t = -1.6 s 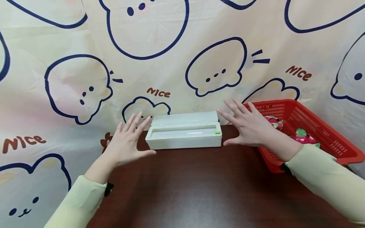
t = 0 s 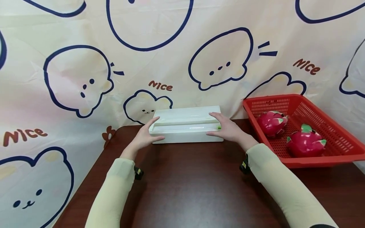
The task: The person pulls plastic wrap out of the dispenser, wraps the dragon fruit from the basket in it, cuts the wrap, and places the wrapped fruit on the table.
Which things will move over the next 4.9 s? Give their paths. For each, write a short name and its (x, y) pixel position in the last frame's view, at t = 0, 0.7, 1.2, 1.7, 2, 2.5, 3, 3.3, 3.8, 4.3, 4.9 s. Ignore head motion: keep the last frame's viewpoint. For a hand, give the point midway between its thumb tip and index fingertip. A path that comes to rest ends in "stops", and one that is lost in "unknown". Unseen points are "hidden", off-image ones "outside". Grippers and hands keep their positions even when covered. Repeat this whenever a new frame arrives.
clear plastic wrap: (187, 128) (187, 128) (187, 128) (187, 127) (187, 127) (187, 126) (187, 124) (187, 123) (186, 121) (186, 119) (185, 116)
left hand: (158, 127) (158, 126) (160, 126) (158, 125) (158, 123) (157, 123) (156, 121) (155, 118) (153, 113) (150, 108) (148, 102)
right hand: (204, 123) (206, 126) (206, 126) (206, 125) (206, 124) (207, 123) (208, 118) (208, 115) (208, 109) (208, 104) (209, 97)

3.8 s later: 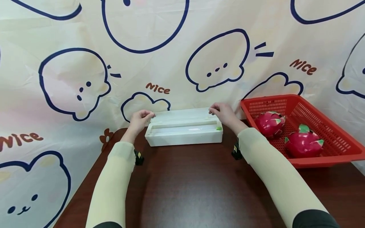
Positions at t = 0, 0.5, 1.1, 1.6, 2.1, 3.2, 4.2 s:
clear plastic wrap: (183, 122) (183, 120) (182, 117) (181, 115) (182, 112) (180, 105) (180, 99)
left hand: (150, 115) (148, 110) (145, 104) (142, 100) (141, 93) (135, 79) (130, 64)
right hand: (206, 111) (206, 105) (206, 98) (206, 93) (206, 88) (206, 73) (210, 60)

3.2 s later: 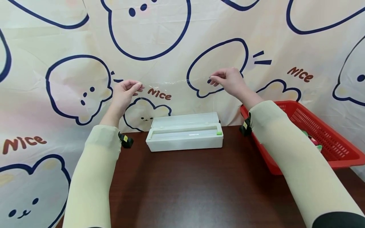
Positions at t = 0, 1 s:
left hand: (137, 84) (134, 70)
right hand: (206, 79) (210, 66)

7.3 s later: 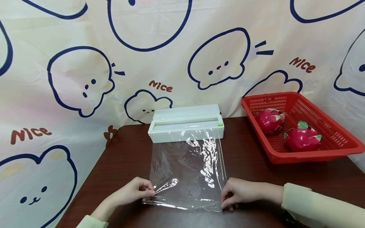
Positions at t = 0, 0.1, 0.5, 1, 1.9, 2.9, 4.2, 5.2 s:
pink dragon fruit with green tips: (302, 138) (302, 138) (302, 138) (302, 138) (302, 138) (302, 138) (302, 138) (293, 137)
left hand: (150, 196) (149, 198) (148, 205) (153, 183) (158, 171) (157, 173) unknown
right hand: (220, 209) (221, 211) (228, 211) (225, 196) (232, 170) (256, 129) (294, 129) (286, 132)

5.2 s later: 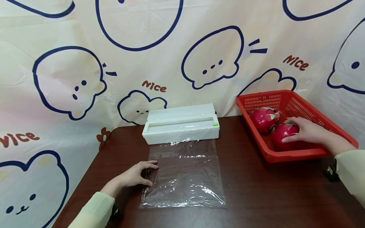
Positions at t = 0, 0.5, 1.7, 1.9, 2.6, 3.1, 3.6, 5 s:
pink dragon fruit with green tips: (288, 136) (286, 135) (280, 137) (279, 138) (279, 137) (279, 137) (281, 130) (223, 122)
right hand: (280, 131) (280, 132) (275, 134) (274, 133) (273, 134) (273, 134) (276, 126) (218, 122)

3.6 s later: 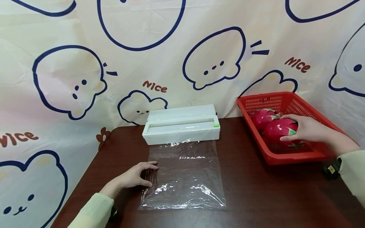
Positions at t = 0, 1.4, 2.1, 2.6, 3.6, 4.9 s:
pink dragon fruit with green tips: (283, 132) (225, 124) (192, 144) (182, 153) (180, 160) (182, 159)
right hand: (278, 128) (220, 123) (184, 144) (173, 153) (169, 157) (208, 158)

